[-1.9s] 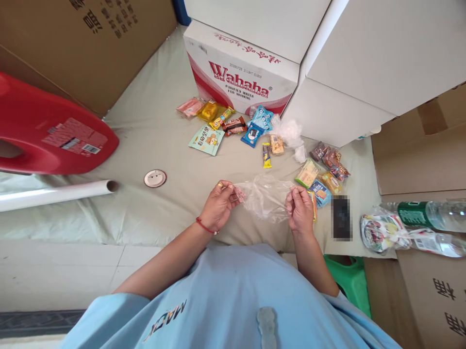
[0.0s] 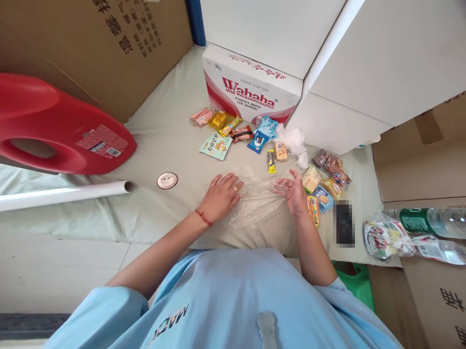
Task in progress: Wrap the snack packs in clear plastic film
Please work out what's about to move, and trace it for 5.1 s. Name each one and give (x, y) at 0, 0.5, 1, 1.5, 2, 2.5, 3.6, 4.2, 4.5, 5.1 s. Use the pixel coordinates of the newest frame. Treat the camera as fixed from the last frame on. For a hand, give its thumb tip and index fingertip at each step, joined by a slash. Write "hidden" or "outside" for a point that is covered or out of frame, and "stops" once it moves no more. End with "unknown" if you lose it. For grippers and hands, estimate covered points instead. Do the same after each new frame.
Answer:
clear plastic film sheet: (255, 199) (247, 194) (243, 203) (240, 206) (222, 206) stops
brown snack bar pack: (241, 134) (241, 134) (241, 134) (241, 134) (241, 134) (243, 128) (254, 150) (241, 186) (249, 175) (236, 193)
dark blue snack pack: (258, 142) (258, 142) (258, 142) (258, 142) (258, 142) (258, 142) hidden (245, 199) (240, 191) (232, 189)
thin yellow and brown snack stick: (272, 162) (272, 162) (272, 162) (272, 162) (266, 150) (270, 161) stops
left hand: (239, 196)/(244, 188) (222, 191)/(223, 177) (217, 198)/(215, 182) (226, 191)/(227, 176) (221, 192)/(219, 173) unknown
right hand: (293, 176)/(288, 173) (284, 197)/(286, 190) (287, 219)/(287, 211) (252, 190)/(250, 176) (262, 159)/(260, 157) (250, 135)/(245, 124) (262, 151)/(255, 143) (245, 197)/(235, 190) (247, 187)/(247, 178) (241, 198)/(235, 185)

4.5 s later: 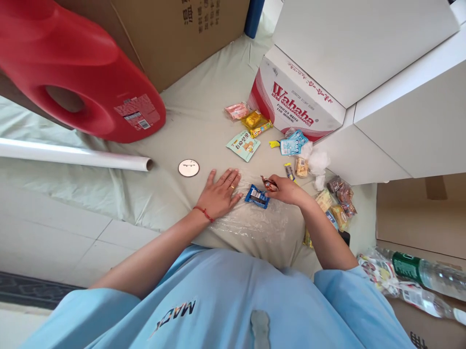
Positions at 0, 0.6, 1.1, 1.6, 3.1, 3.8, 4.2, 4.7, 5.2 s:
clear plastic film sheet: (246, 216) (246, 216) (246, 216) (246, 216) (246, 216) (246, 216) (246, 216) (255, 207) (257, 194)
brown snack bar pack: (270, 184) (253, 198) (275, 200) (262, 219) (251, 199) (264, 199) (255, 195) stops
dark blue snack pack: (257, 197) (249, 193) (266, 197) (256, 218) (244, 199) (256, 199) (247, 200) hidden hidden
left hand: (242, 193)/(243, 174) (241, 193)/(242, 174) (241, 192)/(240, 172) (236, 184)/(236, 166) (236, 192)/(241, 176) (241, 196)/(240, 174) (238, 196)/(238, 174) (215, 221)/(218, 219) (228, 185)/(222, 187)
right hand: (265, 195)/(266, 186) (256, 205)/(253, 190) (268, 206)/(269, 197) (264, 228)/(260, 212) (256, 208)/(253, 192) (268, 208)/(265, 191) (260, 206)/(258, 185) (269, 237)/(265, 235) (278, 198)/(276, 200)

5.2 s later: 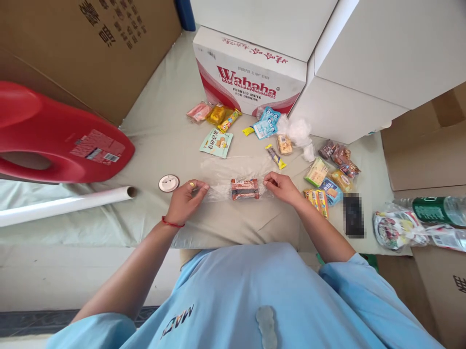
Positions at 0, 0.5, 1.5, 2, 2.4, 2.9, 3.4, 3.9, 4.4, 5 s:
clear plastic film sheet: (234, 186) (226, 183) (255, 189) (252, 189) (239, 184) (238, 184) (253, 184) (248, 184) (235, 178) (255, 184)
brown snack bar pack: (245, 189) (239, 187) (248, 188) (248, 189) (241, 182) (236, 182) (247, 181) (246, 183) (235, 177) (259, 189)
left hand: (208, 187)/(206, 189) (200, 180)/(197, 178) (240, 193)/(246, 185) (241, 192)/(248, 187) (213, 183)/(215, 177) (229, 181)/(222, 172) (242, 186)/(246, 183) (246, 198)/(253, 186) (234, 197)/(239, 190) (252, 202)/(258, 200)
right hand: (266, 182)/(265, 185) (242, 191)/(235, 184) (253, 167)/(254, 152) (245, 174)/(244, 175) (240, 197)/(228, 187) (240, 196)/(227, 191) (246, 207)/(233, 204) (264, 187)/(264, 184) (240, 174)/(237, 174) (264, 183)/(261, 187)

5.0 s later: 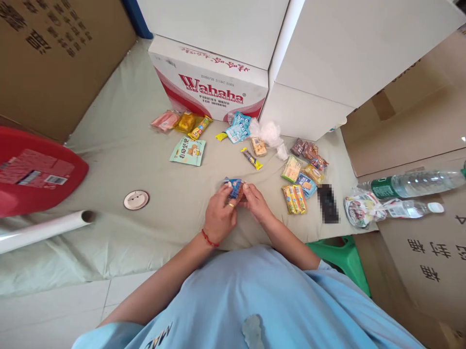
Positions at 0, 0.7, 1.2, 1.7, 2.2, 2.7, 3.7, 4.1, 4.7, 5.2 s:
clear plastic film sheet: (234, 188) (278, 191) (287, 178) (282, 176) stops
brown snack bar pack: (238, 193) (274, 189) (276, 183) (278, 176) stops
dark blue snack pack: (232, 186) (279, 191) (288, 178) stops
clear plastic film sheet: (282, 151) (282, 151) (282, 151) (282, 151) (294, 150) (245, 190) (240, 200) (234, 203) (234, 187) (233, 188)
wrapped bundle of yellow snack packs: (294, 199) (298, 193) (298, 186) (300, 190) stops
left hand: (232, 207)/(238, 204) (282, 197)/(284, 184) (292, 182)/(295, 175) (259, 200)/(263, 192) (220, 218)/(221, 217) (243, 196)/(241, 199) (221, 188)/(219, 192) (225, 191)/(223, 193) (205, 176)/(202, 182) (223, 193)/(217, 179)
right hand: (242, 186)/(240, 190) (291, 203)/(287, 197) (296, 191)/(301, 179) (308, 170)/(303, 169) (292, 152)/(293, 156) (244, 198)/(243, 196) (256, 199)/(259, 198) (243, 210)/(241, 200) (255, 203)/(250, 200) (239, 205)/(238, 205)

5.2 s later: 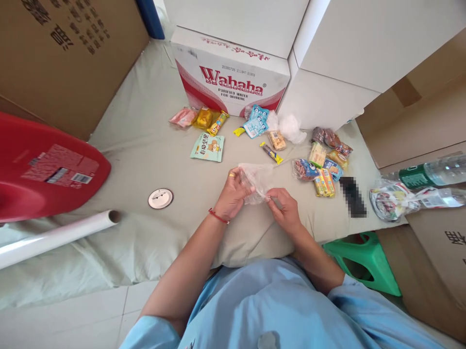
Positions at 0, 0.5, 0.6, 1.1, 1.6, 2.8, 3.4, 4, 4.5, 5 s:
clear plastic film sheet: (258, 181) (266, 191) (268, 194) (278, 186) (278, 187) (276, 179) (254, 194) (256, 182) (267, 178) (266, 183)
left hand: (253, 185)/(244, 172) (237, 178)/(228, 171) (240, 181)/(235, 174) (257, 206)/(262, 201) (265, 216)/(264, 209) (261, 190)/(258, 193) unknown
right hand: (268, 199)/(266, 198) (300, 183)/(302, 184) (299, 184)/(301, 185) (319, 176)/(319, 175) (286, 210)/(285, 214) (270, 195)/(276, 191) (285, 209)/(291, 189) (281, 178)/(280, 186) (296, 179)/(296, 178) (222, 225)/(215, 206)

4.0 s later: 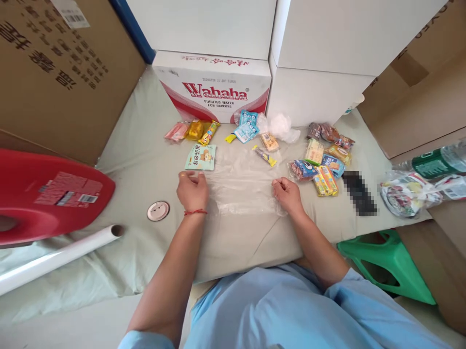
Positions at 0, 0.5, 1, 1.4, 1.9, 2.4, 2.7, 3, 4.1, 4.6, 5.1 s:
clear plastic film sheet: (241, 189) (254, 183) (250, 189) (257, 194) (239, 210) stops
mint green snack pouch: (201, 157) (201, 157) (201, 157) (201, 157) (201, 157) (195, 144) (234, 178) (229, 189) (220, 190) stops
light blue snack pouch: (247, 126) (247, 126) (247, 126) (247, 126) (247, 126) (247, 126) (247, 126) (247, 126) (247, 128) (290, 186) (247, 175)
left hand: (202, 172)/(198, 175) (230, 202)/(229, 185) (207, 217)/(210, 201) (234, 181)/(234, 172) (234, 190)/(228, 175) (233, 188)/(228, 175) (227, 188)/(227, 175) (226, 187)/(225, 174) (222, 185)/(220, 173) stops
right hand: (273, 180)/(274, 189) (289, 180)/(291, 179) (216, 234)/(207, 215) (215, 245)/(210, 230) (217, 192)/(215, 193) (208, 148)/(205, 146) (247, 171)/(249, 174) (244, 192)/(240, 179) (250, 125)/(250, 128) (296, 188)/(289, 183) (263, 178)/(248, 169)

